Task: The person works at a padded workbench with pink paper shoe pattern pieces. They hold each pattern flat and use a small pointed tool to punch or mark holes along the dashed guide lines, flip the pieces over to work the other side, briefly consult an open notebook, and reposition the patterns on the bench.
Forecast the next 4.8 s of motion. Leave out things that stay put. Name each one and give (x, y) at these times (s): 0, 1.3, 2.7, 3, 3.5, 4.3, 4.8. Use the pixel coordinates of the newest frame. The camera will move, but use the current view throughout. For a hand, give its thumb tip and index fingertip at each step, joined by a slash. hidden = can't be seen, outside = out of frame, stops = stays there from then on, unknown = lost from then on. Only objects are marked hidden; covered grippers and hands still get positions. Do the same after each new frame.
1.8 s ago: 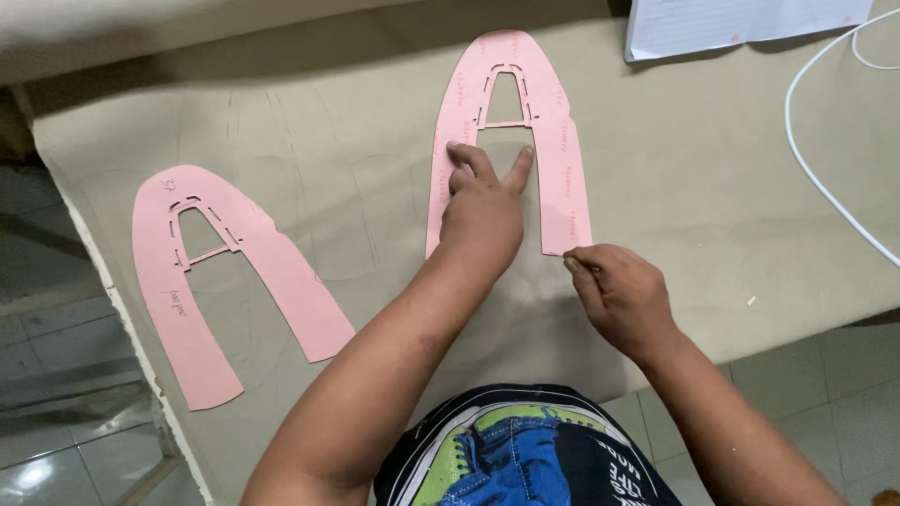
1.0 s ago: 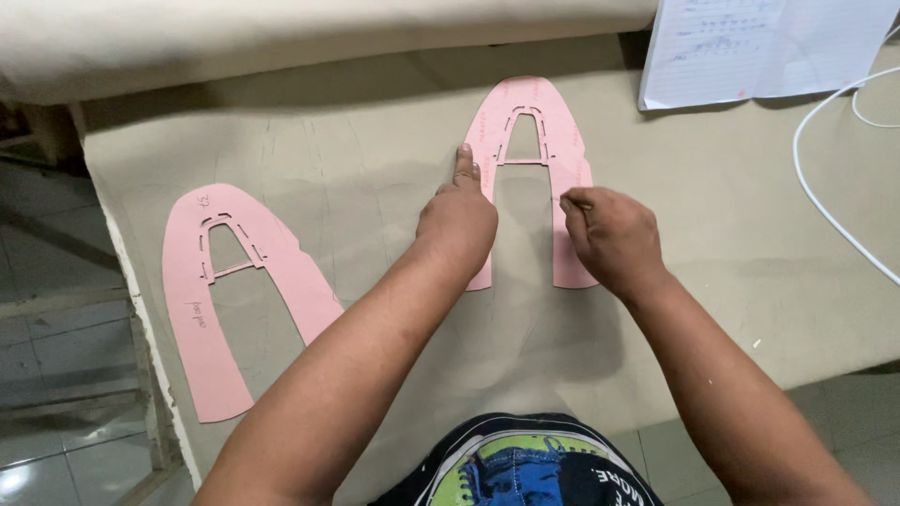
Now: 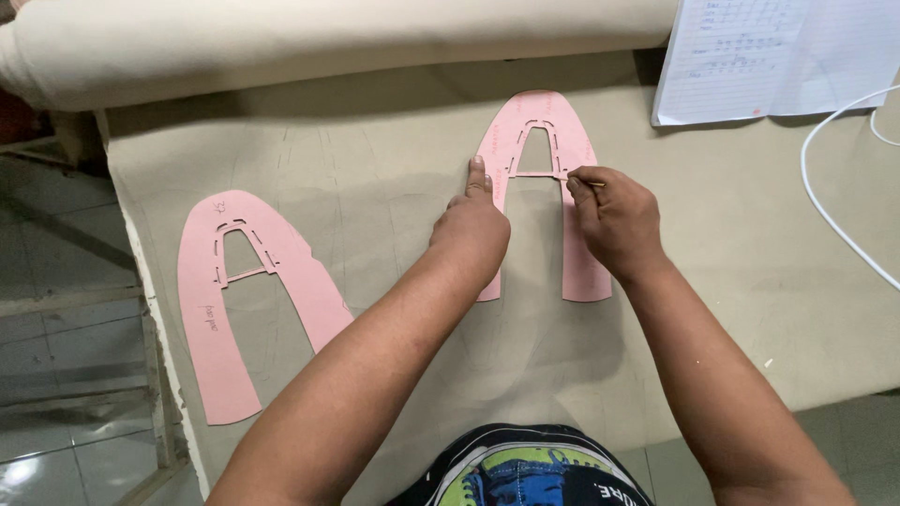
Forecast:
small thin pointed marking tool: (579, 179) (527, 93) (522, 155) (502, 218) (501, 311) (419, 375) (440, 374)
left hand: (474, 227)/(476, 169) (471, 181)/(449, 129) (461, 222)/(470, 160) (459, 235)/(466, 172) (454, 287)/(463, 214) (418, 333)/(429, 256) (420, 308)/(421, 283)
right hand: (574, 180)/(577, 177) (514, 99)/(517, 98) (515, 158)/(518, 153) (502, 224)/(500, 216) (502, 310)/(500, 304) (424, 380)/(416, 371) (442, 378)/(441, 373)

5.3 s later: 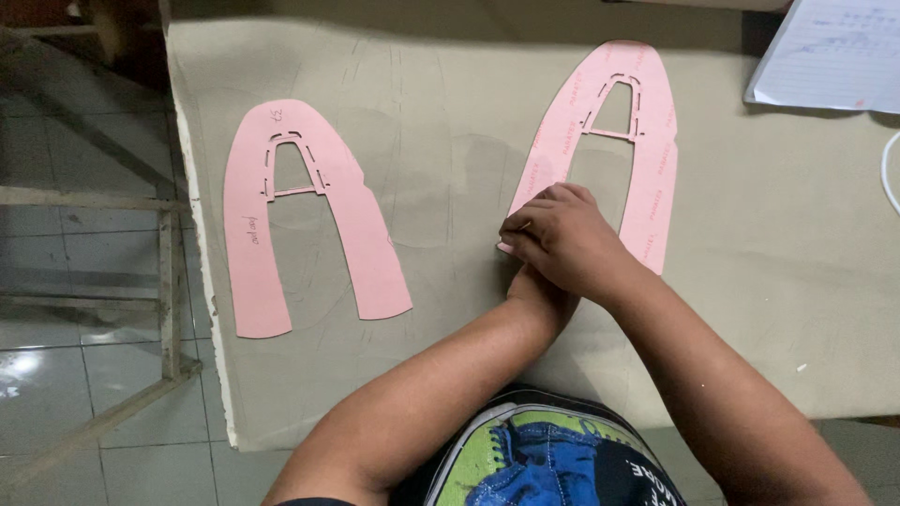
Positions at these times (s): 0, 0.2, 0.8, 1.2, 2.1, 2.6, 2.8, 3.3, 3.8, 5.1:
small thin pointed marking tool: (510, 232) (531, 170) (729, 42) (750, 24) outside outside outside outside outside outside
left hand: (560, 285)/(574, 251) (544, 266)/(554, 232) (651, 143)/(657, 87) (647, 176)/(696, 68) (716, 79)/(738, 8) (705, 90)/(744, 1) (726, 61)/outside (760, 56)/outside (752, 59)/outside (772, 59)/outside
right hand: (505, 245)/(508, 235) (532, 181)/(529, 177) (733, 42)/(735, 40) (757, 12)/(754, 16) outside outside outside outside outside outside

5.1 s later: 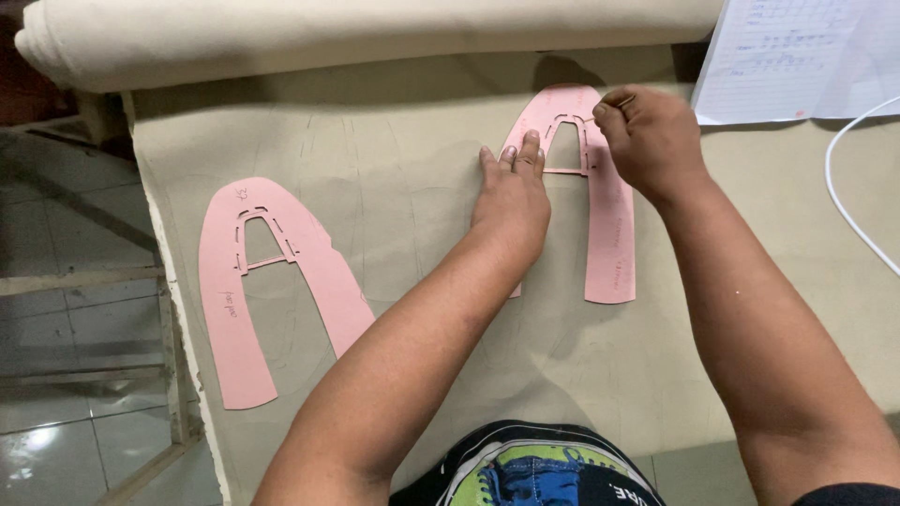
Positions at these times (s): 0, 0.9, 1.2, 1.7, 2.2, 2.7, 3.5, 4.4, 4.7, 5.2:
pink U-shaped shoe pattern with red printing: (564, 171) (564, 171) (564, 171) (564, 171) (564, 171) (564, 171) (564, 171) (506, 355) (649, 410) (718, 307)
small thin pointed marking tool: (607, 108) (619, 149) (621, 157) (627, 171) (650, 179) (592, 175) (593, 169) (627, 389) (699, 359) (817, 310)
left hand: (519, 219)/(536, 149) (526, 228)/(545, 158) (525, 228)/(547, 155) (521, 222)/(554, 148) (520, 289)/(559, 186) (524, 290)/(558, 189) (521, 282)/(553, 190) (445, 422)/(445, 411) (544, 422)/(555, 411) (654, 360)/(637, 307)
right hand: (601, 105)/(606, 107) (624, 143)/(626, 146) (620, 156)/(625, 155) (636, 167)/(636, 168) (660, 167)/(657, 172) (604, 168)/(598, 167) (612, 162)/(603, 162) (635, 389)/(613, 376) (702, 378)/(681, 368) (787, 323)/(781, 325)

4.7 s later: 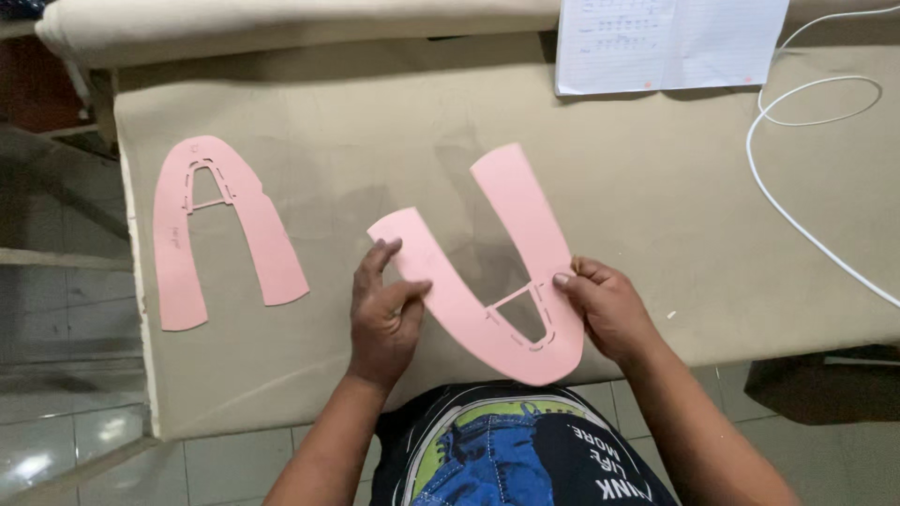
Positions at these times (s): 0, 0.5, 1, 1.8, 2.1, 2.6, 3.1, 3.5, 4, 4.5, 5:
pink U-shaped shoe pattern with red printing: (510, 295) (584, 233) (575, 237) (569, 239) (572, 238) (577, 240) (580, 243) (578, 241) (580, 241) (581, 239) (588, 238)
small thin pointed marking tool: (573, 274) (666, 230) (646, 233) (676, 169) (673, 145) (680, 143) (684, 150) (680, 150) (683, 149) (685, 145) (694, 143)
left hand: (418, 295)/(421, 278) (535, 275)/(518, 229) (534, 281)/(520, 235) (534, 300)/(507, 240) (543, 308)/(508, 236) (546, 310)/(512, 241) (545, 314)/(510, 241) (608, 338)/(603, 283) (598, 320)/(582, 273) (601, 320)/(590, 275) (549, 322)/(520, 268)
right hand: (562, 276)/(550, 274) (642, 241)/(643, 247) (626, 247)/(646, 260) (649, 188)/(671, 169) (660, 166)/(672, 135) (664, 174)/(673, 124) (664, 177)/(679, 133) (664, 178)/(678, 126) (664, 177)/(677, 129) (665, 175)/(680, 125) (669, 173)/(684, 125)

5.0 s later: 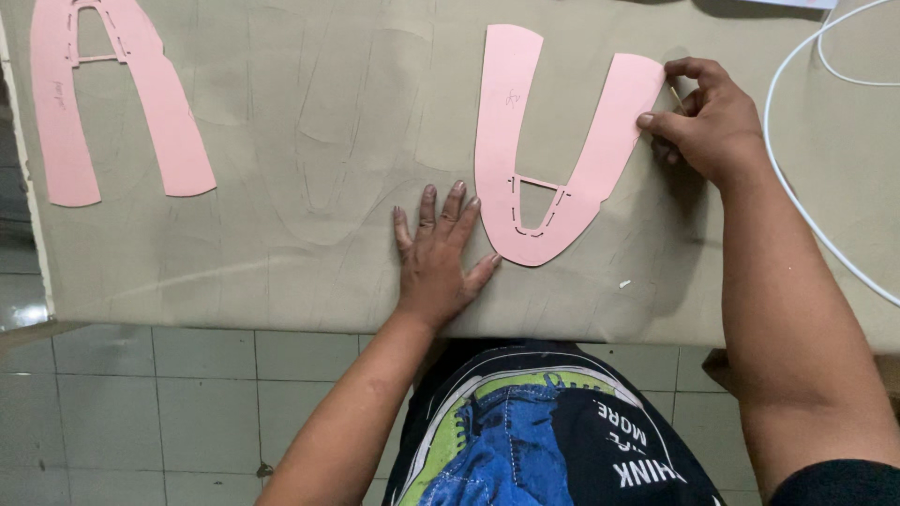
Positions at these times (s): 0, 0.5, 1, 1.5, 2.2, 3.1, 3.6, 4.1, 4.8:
pink U-shaped shoe pattern with red printing: (540, 183) (547, 185) (555, 183) (548, 178) (548, 178) (534, 250) stops
small thin pointed marking tool: (676, 97) (682, 99) (691, 98) (684, 94) (684, 91) (504, 189) (498, 138) (500, 95) (505, 33)
left hand: (493, 262)/(474, 204) (501, 261)/(478, 202) (508, 262)/(480, 203) (503, 259)/(480, 200) (496, 245)/(482, 193) (542, 248)/(529, 216) (554, 209)/(512, 167) (550, 217)/(513, 142) (523, 211)/(496, 120)
right hand: (643, 127)/(673, 76) (648, 127)/(673, 74) (654, 129)/(678, 64) (650, 126)/(674, 64) (653, 124)/(677, 59) (509, 182)/(503, 177) (507, 149)/(500, 147) (503, 93)/(503, 93) (499, 42)/(501, 38)

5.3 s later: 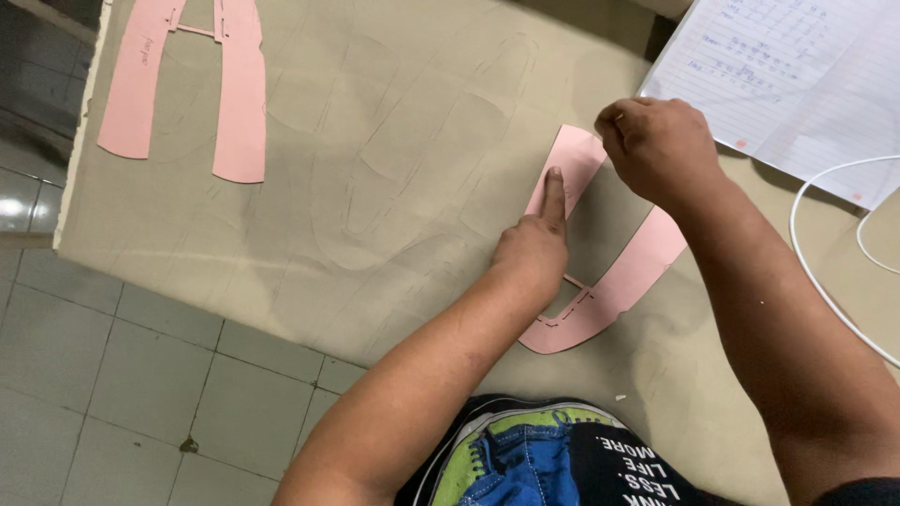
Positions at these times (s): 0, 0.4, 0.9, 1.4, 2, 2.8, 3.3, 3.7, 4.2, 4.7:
small thin pointed marking tool: (609, 121) (624, 139) (595, 167) (544, 233) (566, 169) (521, 261) (526, 271) (509, 310) (522, 316) (541, 297)
left hand: (542, 251)/(545, 169) (523, 259)/(542, 169) (500, 274)/(532, 187) (491, 288)/(532, 186) (473, 306)/(513, 185) (474, 297)/(512, 178) (473, 305)/(509, 182) stops
right hand: (604, 127)/(600, 126) (615, 139)/(614, 134) (590, 180)/(591, 176) (545, 238)/(547, 231) (565, 177)/(569, 170) (528, 267)/(525, 260) (532, 274)/(531, 268) (512, 315)/(508, 302) (528, 329)/(525, 318) (545, 310)/(546, 302)

